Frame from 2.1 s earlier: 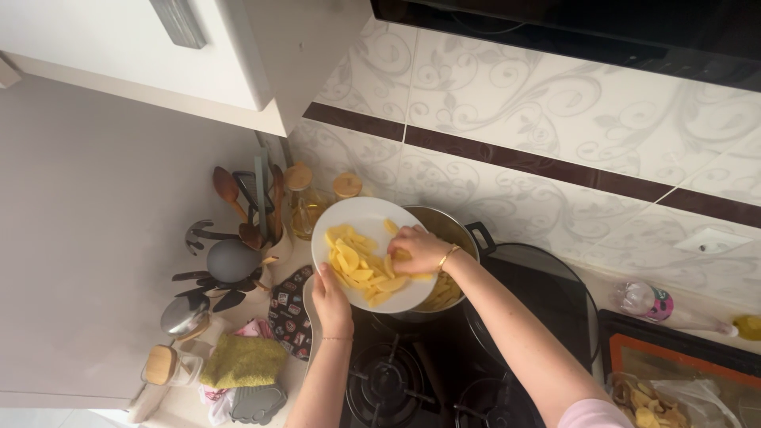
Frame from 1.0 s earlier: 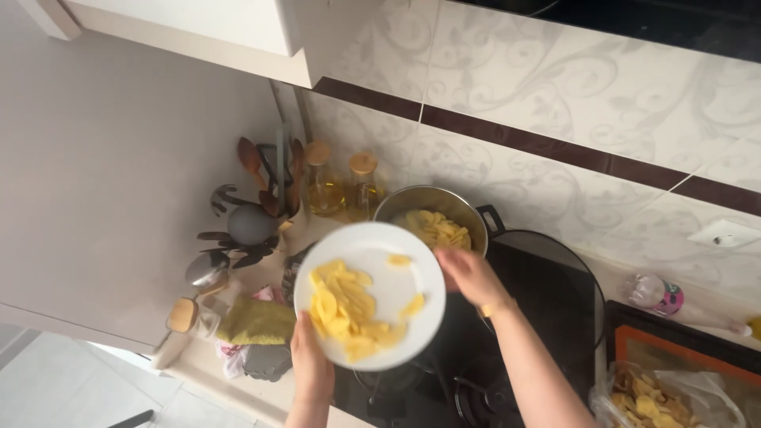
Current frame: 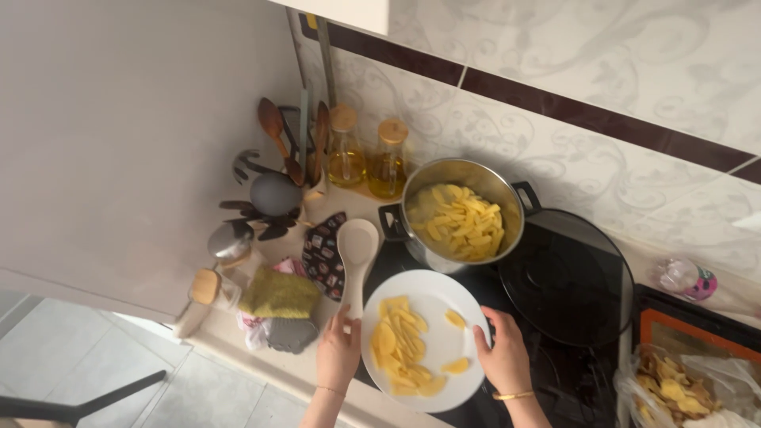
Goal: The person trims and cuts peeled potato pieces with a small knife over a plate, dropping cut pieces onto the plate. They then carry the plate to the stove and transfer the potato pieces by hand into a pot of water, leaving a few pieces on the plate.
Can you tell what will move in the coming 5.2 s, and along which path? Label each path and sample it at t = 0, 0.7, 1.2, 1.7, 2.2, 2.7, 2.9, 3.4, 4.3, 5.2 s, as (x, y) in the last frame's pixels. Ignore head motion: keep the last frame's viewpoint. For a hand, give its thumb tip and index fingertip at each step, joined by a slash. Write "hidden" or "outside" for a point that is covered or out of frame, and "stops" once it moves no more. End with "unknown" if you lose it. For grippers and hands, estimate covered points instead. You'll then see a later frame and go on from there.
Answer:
white plate of potato pieces: (424, 340) (428, 315) stops
single potato slice: hidden (411, 187) (411, 187) hidden hidden hidden (397, 208) (423, 192) hidden hidden
left hand: (356, 322)/(349, 308) (374, 235)/(375, 225) (394, 224)/(409, 210) (406, 218)/(419, 200) (398, 217)/(413, 199) (403, 219)/(398, 211) (395, 222)/(397, 207) (412, 206)/(413, 187) outside outside
right hand: (475, 330)/(484, 311) (387, 251)/(390, 241) (413, 256)/(416, 247) (428, 267)/(429, 262) (429, 241)/(433, 228) (427, 223)/(435, 214) (433, 226)/(440, 217) (468, 233)/(473, 221) outside outside

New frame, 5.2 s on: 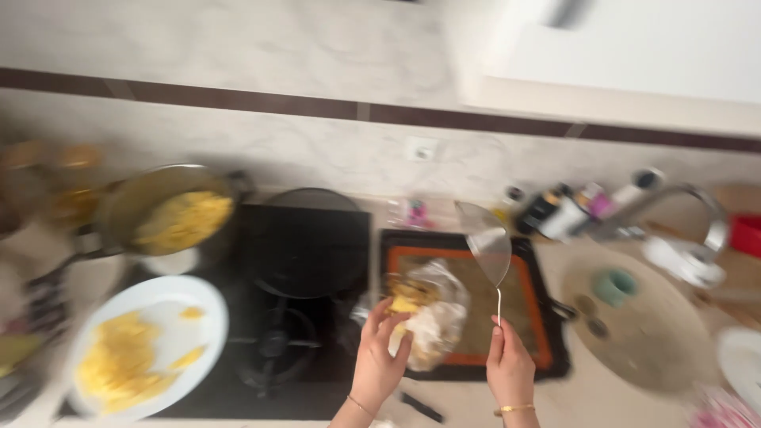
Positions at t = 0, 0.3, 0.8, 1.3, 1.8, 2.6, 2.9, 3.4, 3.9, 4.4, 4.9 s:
wire skimmer: (489, 250) (301, 194) (196, 189) (199, 215) (192, 212) (200, 203) (199, 200) (187, 208) (201, 196) (348, 199) (505, 282)
left hand: (409, 338)/(407, 317) (257, 306)/(244, 285) (101, 282)/(84, 260) (103, 262)/(78, 244) (98, 261)/(71, 242) (73, 273)/(40, 253) (79, 273)/(48, 252) (96, 267)/(72, 244) (151, 275)/(138, 250) (312, 282)/(304, 254) (435, 326)/(434, 296)
right hand: (497, 329)/(499, 318) (344, 277)/(343, 262) (236, 246)/(239, 226) (229, 263)/(234, 247) (237, 250)/(236, 231) (249, 237)/(248, 215) (247, 236)/(245, 216) (237, 262)/(230, 234) (245, 276)/(241, 242) (376, 293)/(380, 264) (513, 342)/(521, 327)

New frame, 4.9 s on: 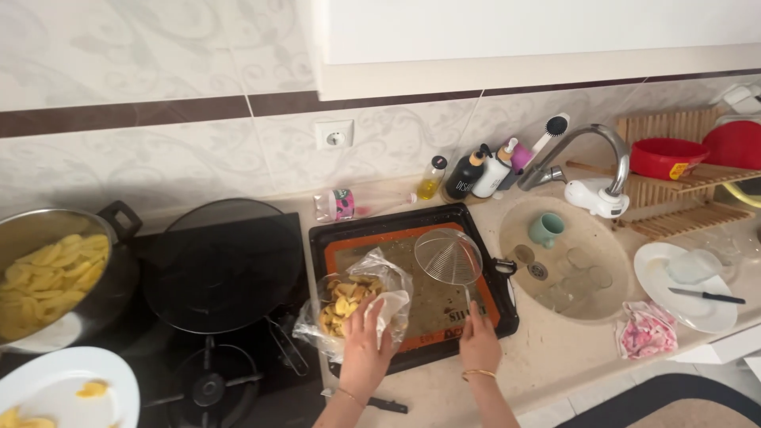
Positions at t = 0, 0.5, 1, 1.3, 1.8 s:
round black mesh splatter screen: (225, 266) (225, 266) (225, 266) (232, 268) (248, 277)
left hand: (387, 331)/(379, 301) (377, 327)/(368, 298) (283, 346)/(262, 322) (213, 377)/(193, 351) (150, 386)/(131, 353)
right hand: (469, 318)/(473, 301) (468, 319)/(472, 304) (306, 337)/(308, 323) (281, 331)/(287, 308) (304, 342)/(304, 316)

